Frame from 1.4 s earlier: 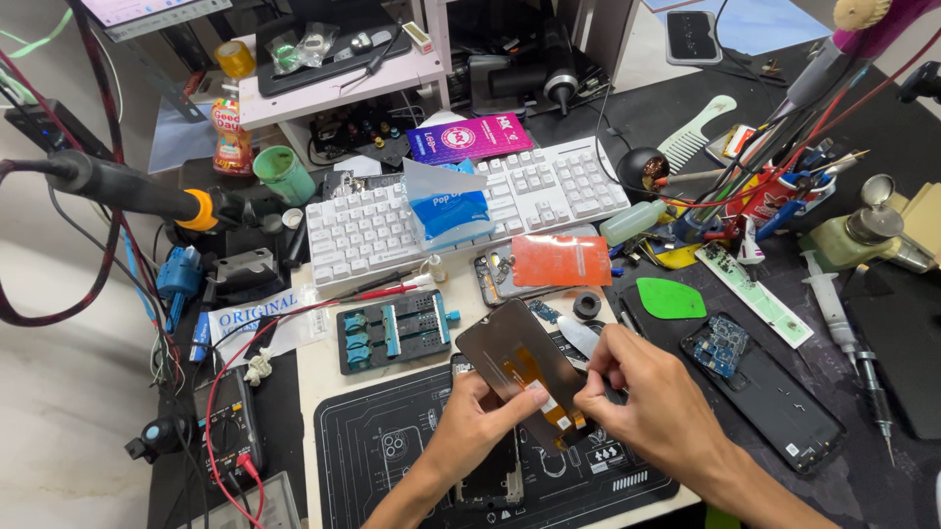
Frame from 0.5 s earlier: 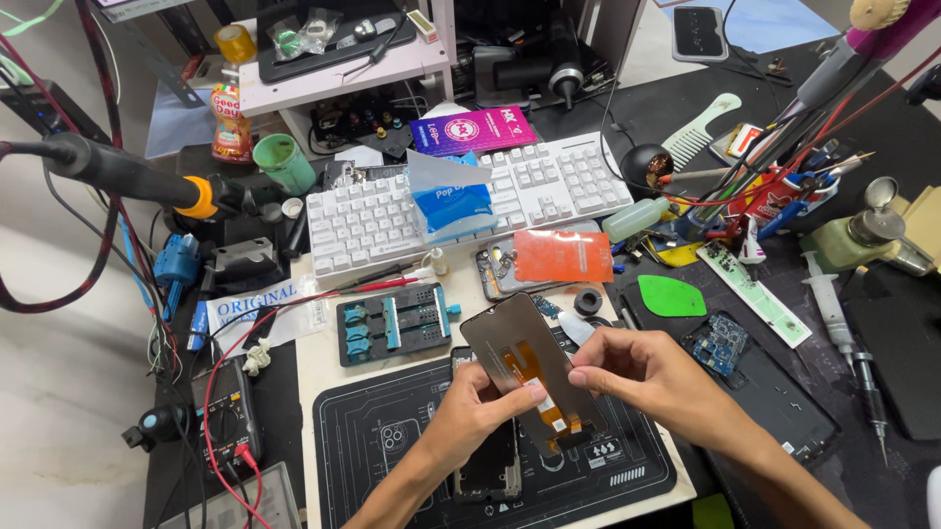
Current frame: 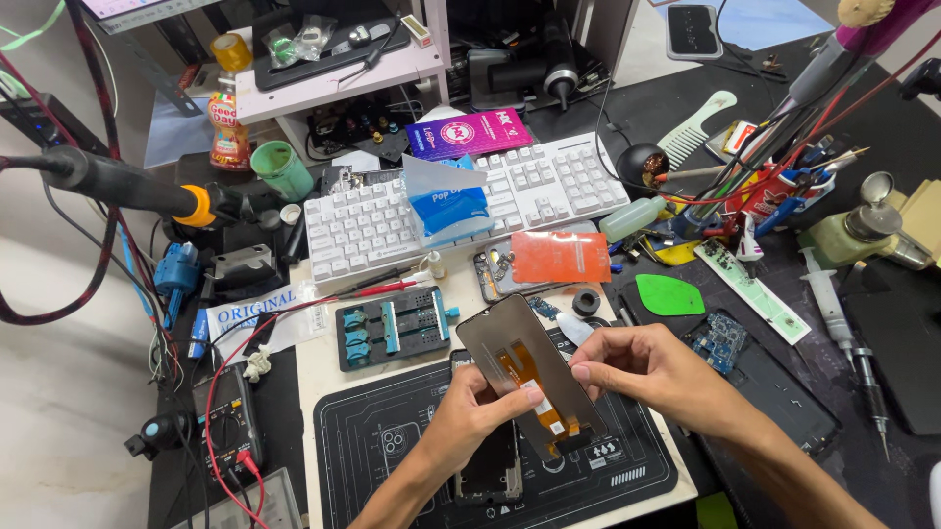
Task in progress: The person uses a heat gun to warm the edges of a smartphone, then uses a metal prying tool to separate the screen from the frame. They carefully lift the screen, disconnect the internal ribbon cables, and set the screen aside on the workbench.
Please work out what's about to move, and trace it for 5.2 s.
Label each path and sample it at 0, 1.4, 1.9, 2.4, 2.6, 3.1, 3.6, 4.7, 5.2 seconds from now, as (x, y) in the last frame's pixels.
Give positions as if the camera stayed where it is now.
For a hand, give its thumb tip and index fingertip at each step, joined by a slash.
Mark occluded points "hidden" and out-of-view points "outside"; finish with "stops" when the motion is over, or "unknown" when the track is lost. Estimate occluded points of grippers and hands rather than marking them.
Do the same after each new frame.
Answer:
left hand: (533, 394)/(544, 390) (539, 399)/(546, 397) (534, 395)/(543, 398) (515, 393)/(531, 382) (523, 399)/(537, 386) (532, 408)/(540, 402) (533, 409)/(542, 405) (545, 410)/(550, 406) (544, 410)/(549, 406)
right hand: (580, 373)/(572, 381) (576, 393)/(591, 381) (582, 396)/(595, 383) (589, 368)/(584, 379) (572, 387)/(567, 386) (575, 386)/(580, 392) (577, 389)/(578, 390) (578, 402)/(593, 377) (579, 398)/(592, 373)

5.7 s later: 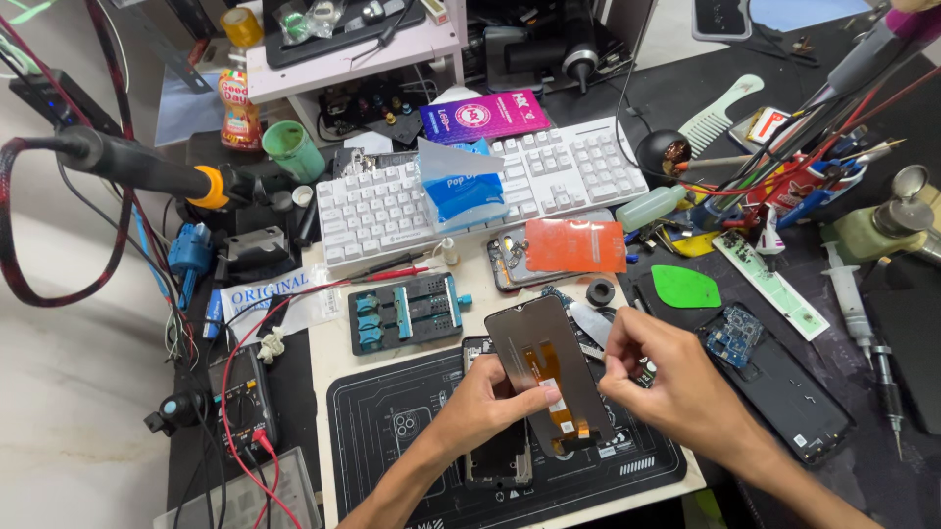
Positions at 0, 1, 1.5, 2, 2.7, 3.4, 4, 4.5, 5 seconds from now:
phone screen panel with orange ribbon cable: (547, 375) (543, 377) (547, 383) (540, 405) (540, 408) (530, 406) (533, 415) (541, 410) (552, 429)
left hand: (551, 395)/(555, 393) (539, 397)/(556, 385) (542, 398)/(557, 382) (551, 389)/(564, 371) (547, 394)/(559, 381) (543, 403)/(531, 395) (560, 403)/(542, 399) (552, 396)/(559, 377) (562, 426)/(559, 422)
right hand: (605, 373)/(619, 362) (641, 320)/(641, 337) (626, 328)/(628, 361) (601, 344)/(580, 329) (599, 363)/(598, 374) (599, 392)/(601, 378) (595, 394)/(606, 363) (609, 376)/(626, 360) (611, 367)/(601, 352)

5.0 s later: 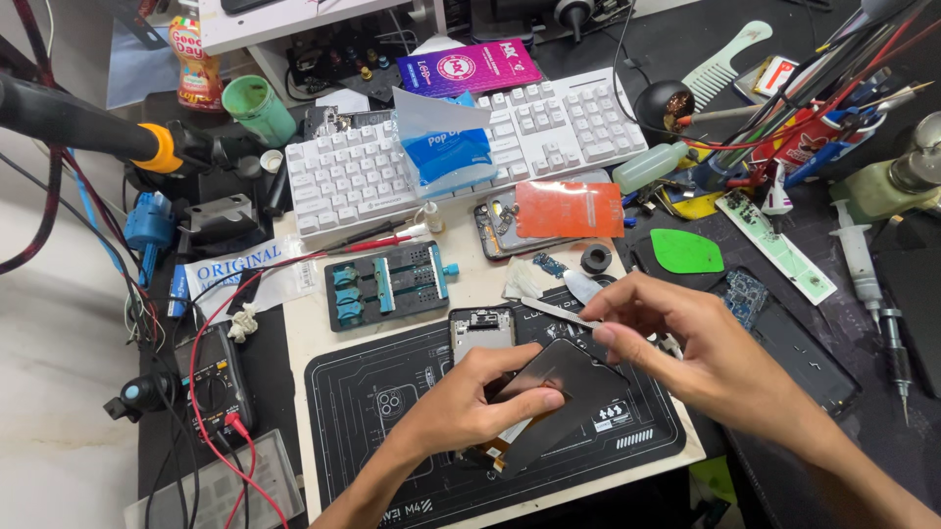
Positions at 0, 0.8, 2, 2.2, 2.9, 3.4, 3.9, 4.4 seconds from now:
phone screen panel with orange ribbon cable: (544, 404) (533, 331) (484, 285) (487, 286) (504, 296) (484, 284) (467, 279) (475, 286)
left hand: (555, 401)/(551, 397) (420, 293)/(490, 282) (506, 332)/(510, 310) (507, 338)/(509, 309) (529, 347)/(522, 319) (507, 325)/(499, 293) (482, 314)/(481, 281) (482, 321)/(487, 281)
right hand: (608, 339)/(597, 324) (620, 279)/(612, 291) (589, 314)/(587, 320) (588, 320)/(591, 323) (578, 336)/(601, 322) (591, 317)/(614, 307) (582, 358)/(603, 353) (591, 323)/(578, 315)

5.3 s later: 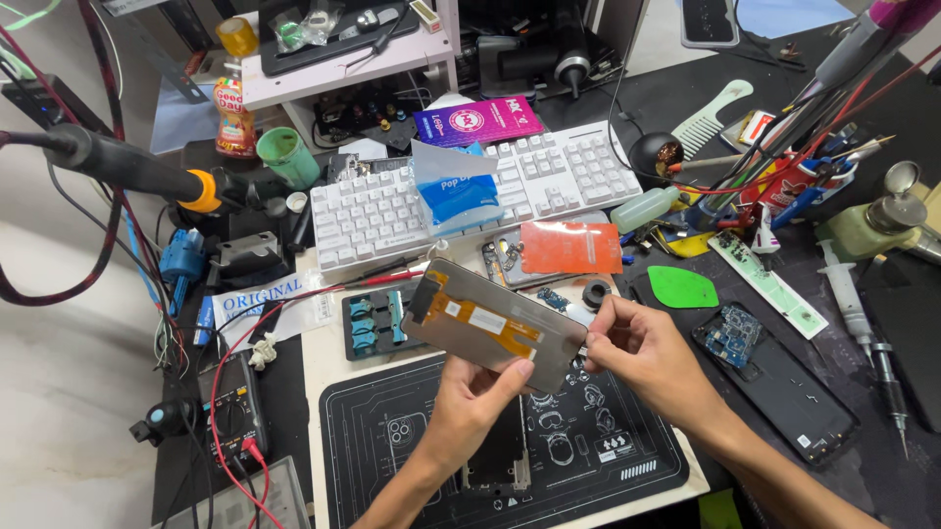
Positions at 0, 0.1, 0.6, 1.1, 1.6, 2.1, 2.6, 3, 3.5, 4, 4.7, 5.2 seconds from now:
phone screen panel with orange ribbon cable: (494, 325) (499, 327) (504, 329) (517, 352) (524, 350) (529, 350) (513, 335) (489, 321) (524, 353) (555, 392) (566, 410) (562, 404)
left hand: (521, 369)/(519, 347) (531, 371)/(533, 357) (533, 377)/(519, 350) (516, 399)/(526, 346) (531, 400)/(527, 360) (538, 399)/(531, 355) (525, 383)/(517, 338) (505, 362)/(492, 318) (527, 400)/(538, 352) (552, 442)/(563, 380) (549, 460)/(565, 397) (548, 453)/(565, 389)
right hand: (585, 339)/(596, 345) (585, 341)/(598, 345) (587, 348)/(604, 346) (597, 343)/(602, 365) (592, 375)/(588, 379) (586, 389)/(601, 365) (609, 351)/(622, 345) (612, 328)/(637, 338) (597, 354)/(592, 354) (602, 346)/(582, 337) (620, 344)/(605, 341) (611, 342)/(609, 350)

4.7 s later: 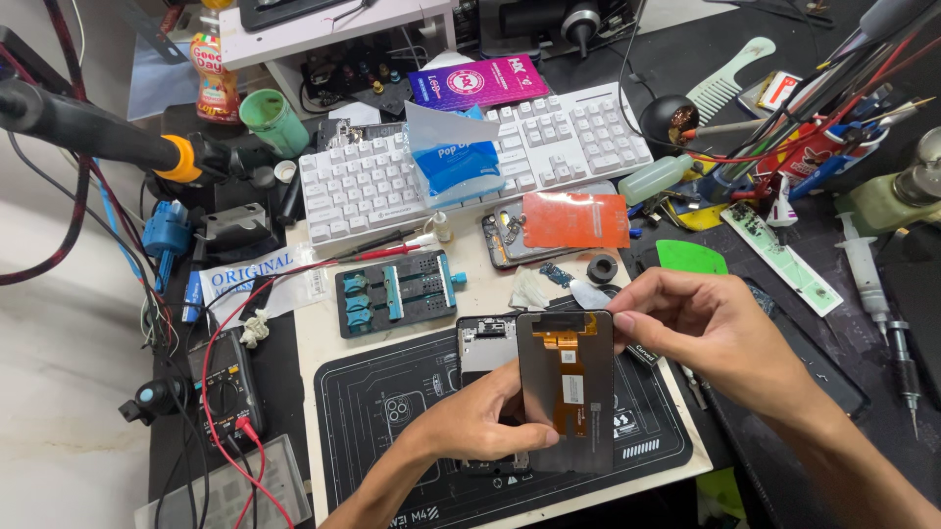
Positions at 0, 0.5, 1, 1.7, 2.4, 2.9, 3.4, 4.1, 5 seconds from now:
phone screen panel with orange ribbon cable: (566, 389) (562, 383) (569, 391) (568, 393) (568, 395) (536, 374) (528, 390) (533, 397) (543, 403)
left hand: (548, 439)/(565, 375) (547, 432)/(565, 366) (549, 435)/(574, 364) (549, 435)/(574, 356) (544, 436)/(570, 370) (519, 381)/(550, 346) (545, 378)/(555, 375) (552, 388)/(552, 390) (550, 400)/(562, 395)
right hand: (624, 322)/(609, 319) (615, 319)/(613, 327) (609, 339)/(629, 330) (611, 341)/(627, 313) (633, 314)/(663, 301) (606, 331)/(637, 332) (607, 335)/(602, 346) (614, 365)/(617, 355) (630, 337)/(647, 339)

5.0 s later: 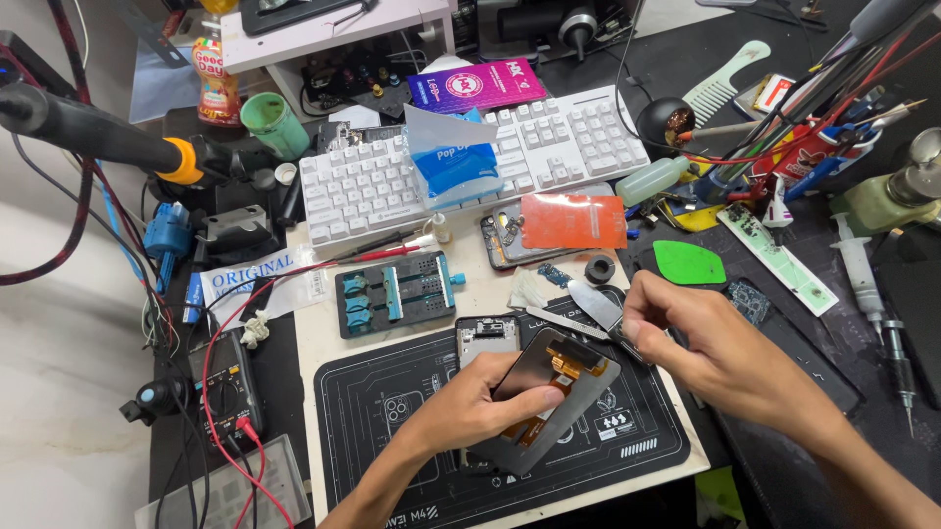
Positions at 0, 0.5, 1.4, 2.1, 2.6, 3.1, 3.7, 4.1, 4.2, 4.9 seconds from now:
phone screen panel with orange ribbon cable: (544, 400) (532, 387) (540, 379) (556, 382) (514, 363) (506, 371) (517, 372) (524, 370) (524, 368) (539, 369)
left hand: (551, 397)/(563, 392) (541, 381)/(554, 378) (549, 369)/(557, 363) (565, 373)/(560, 373) (514, 333)/(536, 333) (509, 331)/(528, 334) (517, 336)/(538, 342) (528, 344)/(548, 343) (529, 345)/(547, 338) (550, 355)/(562, 342)
right hand: (630, 333)/(647, 335) (610, 355)/(604, 350) (601, 325)/(603, 327) (598, 330)/(620, 325) (603, 335)/(616, 330) (590, 329)/(590, 303) (573, 345)/(564, 351) (575, 344)/(572, 353) (573, 341)/(574, 352) (574, 359)/(598, 343)

